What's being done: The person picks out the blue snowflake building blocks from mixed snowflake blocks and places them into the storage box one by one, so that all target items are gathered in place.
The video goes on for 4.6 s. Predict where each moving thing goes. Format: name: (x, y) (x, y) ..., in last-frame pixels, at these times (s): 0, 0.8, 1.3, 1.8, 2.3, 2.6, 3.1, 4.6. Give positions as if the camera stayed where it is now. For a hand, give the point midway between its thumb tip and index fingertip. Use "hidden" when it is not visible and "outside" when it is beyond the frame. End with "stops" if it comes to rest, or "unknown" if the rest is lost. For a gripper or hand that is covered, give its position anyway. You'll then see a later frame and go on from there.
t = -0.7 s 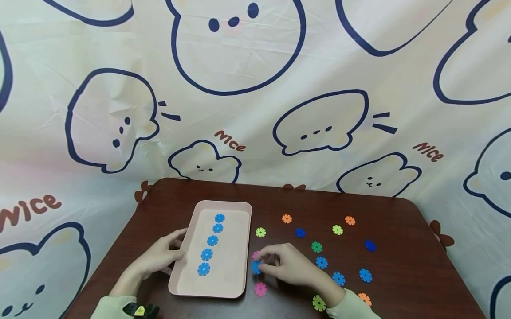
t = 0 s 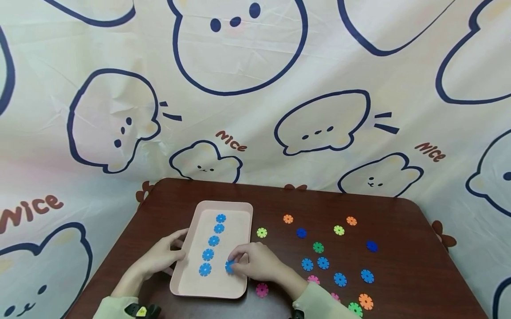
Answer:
light blue snowflake block: (307, 264) (307, 264) (307, 264) (307, 264) (307, 264) (308, 265) (307, 265) (288, 258)
right hand: (225, 266) (230, 262) (265, 256) (293, 258) (300, 265) (300, 267) (300, 267) (281, 258)

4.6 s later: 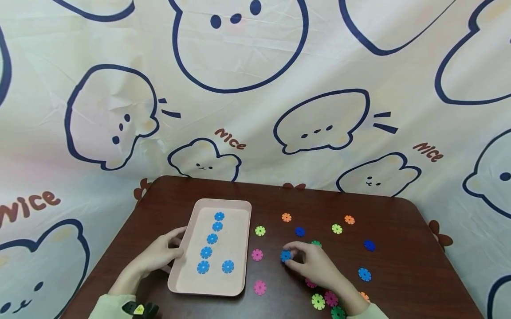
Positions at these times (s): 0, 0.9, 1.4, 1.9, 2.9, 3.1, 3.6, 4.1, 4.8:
light blue snowflake block: (286, 256) (236, 246) (232, 252) stops
right hand: (279, 256) (229, 248) (225, 252) (235, 250) (310, 254) (313, 257) (316, 264) (315, 264) (308, 261)

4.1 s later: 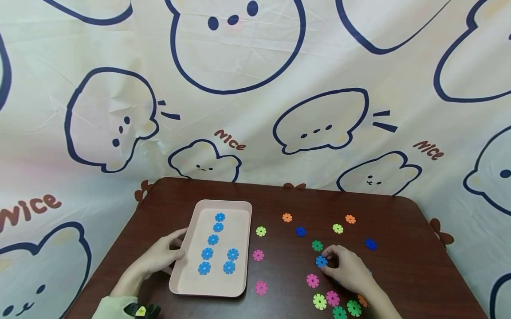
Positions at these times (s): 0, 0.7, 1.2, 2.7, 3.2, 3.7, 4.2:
light blue snowflake block: (321, 261) (316, 261) (295, 253) (236, 238) stops
right hand: (316, 263) (309, 261) (289, 253) (228, 238) (235, 235) (260, 239) (293, 244)

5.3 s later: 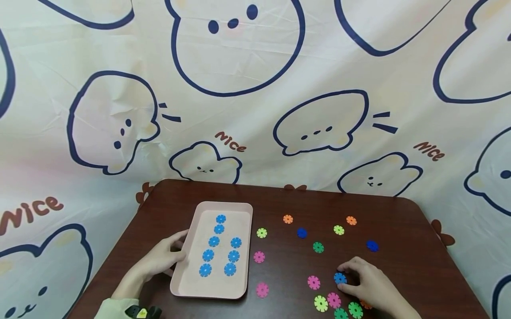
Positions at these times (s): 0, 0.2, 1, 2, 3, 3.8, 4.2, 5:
light blue snowflake block: (340, 278) (340, 278) (339, 277) (280, 242) (237, 230) stops
right hand: (332, 280) (332, 280) (329, 279) (273, 241) (231, 230) (242, 230) (273, 237) (339, 256)

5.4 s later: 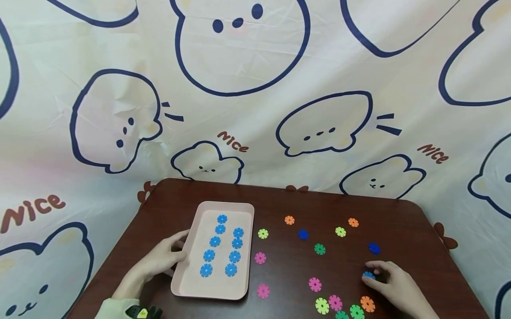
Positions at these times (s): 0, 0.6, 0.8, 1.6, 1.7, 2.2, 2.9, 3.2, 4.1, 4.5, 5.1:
light blue snowflake block: (368, 276) (368, 277) (368, 277) (368, 277) (367, 276) (351, 269) (302, 242) (277, 227) (241, 219) stops
right hand: (358, 271) (357, 276) (358, 275) (357, 277) (356, 276) (342, 268) (294, 241) (269, 228) (232, 220) (235, 220) unknown

